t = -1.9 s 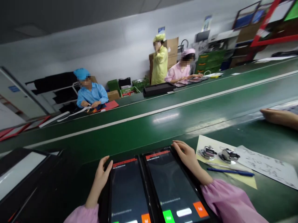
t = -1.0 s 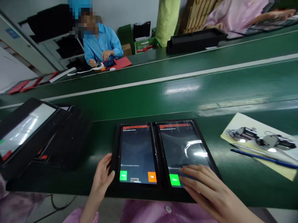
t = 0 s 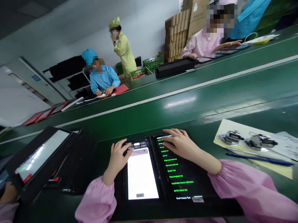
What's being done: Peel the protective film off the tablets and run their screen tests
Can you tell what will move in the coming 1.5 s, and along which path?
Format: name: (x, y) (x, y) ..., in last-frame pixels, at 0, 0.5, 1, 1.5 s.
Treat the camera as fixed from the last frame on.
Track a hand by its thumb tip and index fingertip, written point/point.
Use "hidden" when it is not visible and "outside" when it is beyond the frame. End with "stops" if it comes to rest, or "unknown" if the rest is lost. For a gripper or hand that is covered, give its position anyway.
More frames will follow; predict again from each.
left hand: (130, 148)/(131, 144) (131, 150)/(132, 147) (130, 150)/(132, 146) (143, 152)/(143, 144)

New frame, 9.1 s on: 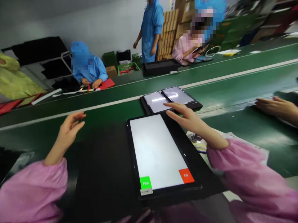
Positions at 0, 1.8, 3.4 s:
left hand: (91, 120)/(91, 113) (128, 126)/(132, 115) (110, 112)/(126, 122)

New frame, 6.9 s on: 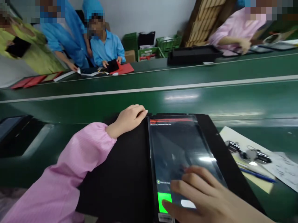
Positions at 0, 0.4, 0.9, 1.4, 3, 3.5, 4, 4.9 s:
black tray with one tablet: (156, 170) (156, 170) (156, 170) (156, 170) (156, 170) (156, 124) (152, 101) (174, 100)
left hand: (146, 110)/(144, 115) (146, 110)/(144, 116) (146, 111)/(145, 117) (146, 112)/(144, 117) (100, 127)/(99, 125) (102, 110)/(108, 112) (125, 97)/(125, 98) (125, 123)/(124, 117)
right hand: (176, 214)/(169, 208) (154, 130)/(156, 127) (160, 128)/(156, 125) (159, 126)/(157, 124) (241, 134)/(214, 128) unknown

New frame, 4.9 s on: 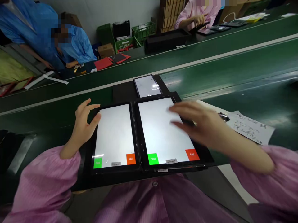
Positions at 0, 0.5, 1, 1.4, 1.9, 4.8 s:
black tray with two tablets: (139, 134) (139, 134) (139, 134) (131, 142) (131, 140) (139, 130)
clear protective film with label: (165, 130) (165, 130) (159, 105) (151, 109) (151, 110) (165, 122)
clear protective film with label: (115, 135) (115, 135) (115, 135) (115, 135) (115, 135) (166, 142)
left hand: (103, 113)/(103, 108) (138, 154)/(140, 154) (145, 99)/(140, 99) (143, 98)/(139, 99) (146, 94)/(140, 98) (90, 151)/(97, 151)
right hand: (169, 124)/(163, 118) (164, 178)/(160, 179) (203, 149)/(202, 140) (195, 162)/(214, 170) (194, 161)/(214, 169) (191, 146)/(184, 140)

